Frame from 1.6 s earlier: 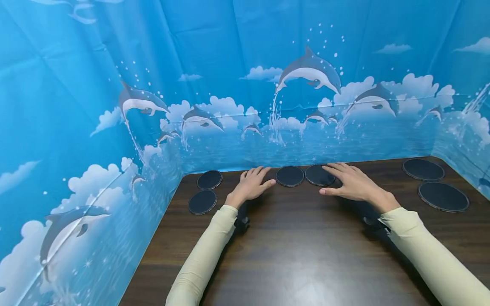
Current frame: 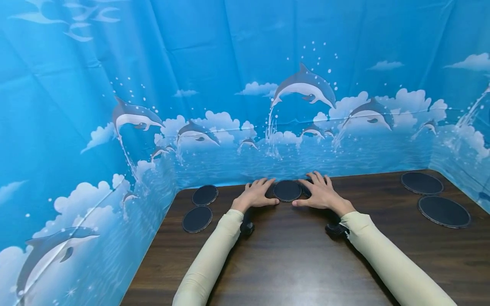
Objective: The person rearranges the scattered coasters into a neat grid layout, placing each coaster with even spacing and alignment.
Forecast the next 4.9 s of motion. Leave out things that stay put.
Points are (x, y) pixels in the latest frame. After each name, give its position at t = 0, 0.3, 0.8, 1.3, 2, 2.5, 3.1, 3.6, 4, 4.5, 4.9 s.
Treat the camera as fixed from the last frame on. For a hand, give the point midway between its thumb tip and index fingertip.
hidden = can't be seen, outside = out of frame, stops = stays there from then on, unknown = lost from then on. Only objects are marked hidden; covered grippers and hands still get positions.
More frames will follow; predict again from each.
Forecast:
round black coaster: (288, 190) (288, 190) (288, 190) (288, 192) (288, 189) (295, 195) (293, 207) (291, 217) (290, 224) (288, 228) (287, 229)
left hand: (272, 189) (270, 189) (271, 191) (273, 193) (272, 192) (278, 198) (274, 211) (272, 220) (271, 226) (269, 230) (268, 230)
right hand: (291, 191) (290, 190) (288, 191) (289, 192) (290, 191) (297, 198) (295, 207) (294, 220) (293, 225) (290, 231) (289, 234)

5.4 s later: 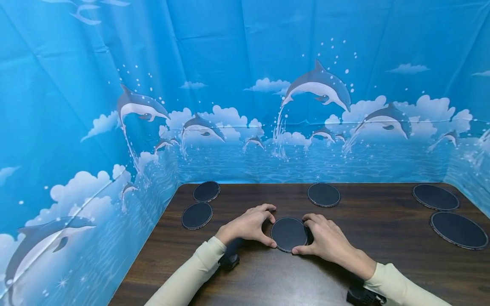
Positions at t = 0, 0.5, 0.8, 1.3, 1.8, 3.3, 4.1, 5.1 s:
left hand: (270, 234) (270, 235) (270, 235) (270, 234) (271, 229) (303, 188) (302, 193) (305, 195)
right hand: (292, 239) (292, 239) (292, 239) (295, 236) (305, 219) (330, 191) (331, 197) (325, 198)

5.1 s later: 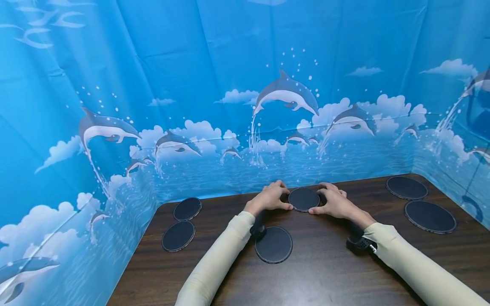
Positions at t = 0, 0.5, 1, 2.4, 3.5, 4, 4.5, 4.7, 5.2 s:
round black coaster: (304, 200) (303, 197) (303, 197) (315, 220) (312, 238) stops
left hand: (286, 200) (285, 198) (285, 198) (294, 223) (291, 241) (289, 243) (289, 243) (289, 244) (296, 234)
right hand: (306, 201) (305, 201) (307, 200) (321, 217) (316, 240) (316, 244) (315, 245) (315, 245) (319, 236)

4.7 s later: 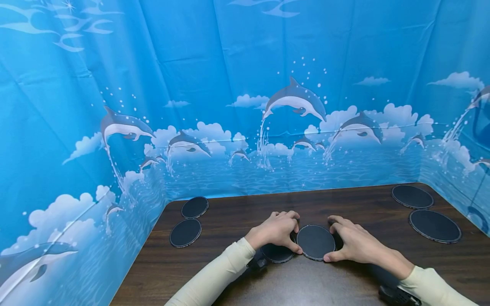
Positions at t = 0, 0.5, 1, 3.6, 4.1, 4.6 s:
round black coaster: (435, 226) (435, 226) (435, 226) (436, 225) (432, 220) (420, 211)
left hand: (293, 244) (301, 235) (333, 223) (411, 231) (406, 225) (396, 215)
right hand: (319, 247) (323, 238) (364, 228) unknown

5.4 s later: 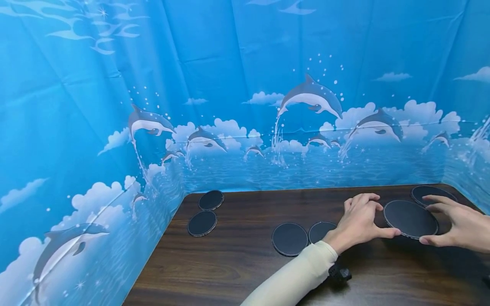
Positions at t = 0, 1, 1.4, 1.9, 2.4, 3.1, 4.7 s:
round black coaster: (410, 219) (390, 226) (377, 228) (370, 232) (369, 235) (369, 236) (371, 239)
left hand: (386, 222) (366, 228) (354, 231) (347, 238) (346, 241) (345, 244) (357, 212)
right hand: (416, 218) (394, 223) (379, 227) (371, 237) (371, 239) (370, 239) (383, 225)

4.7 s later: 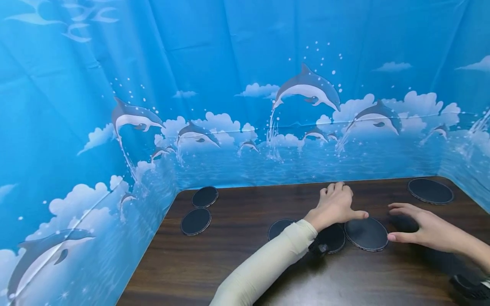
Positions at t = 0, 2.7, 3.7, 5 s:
round black coaster: (430, 190) (432, 192) (430, 191) (379, 193)
left hand: (354, 208) (408, 195) (406, 197) (356, 193)

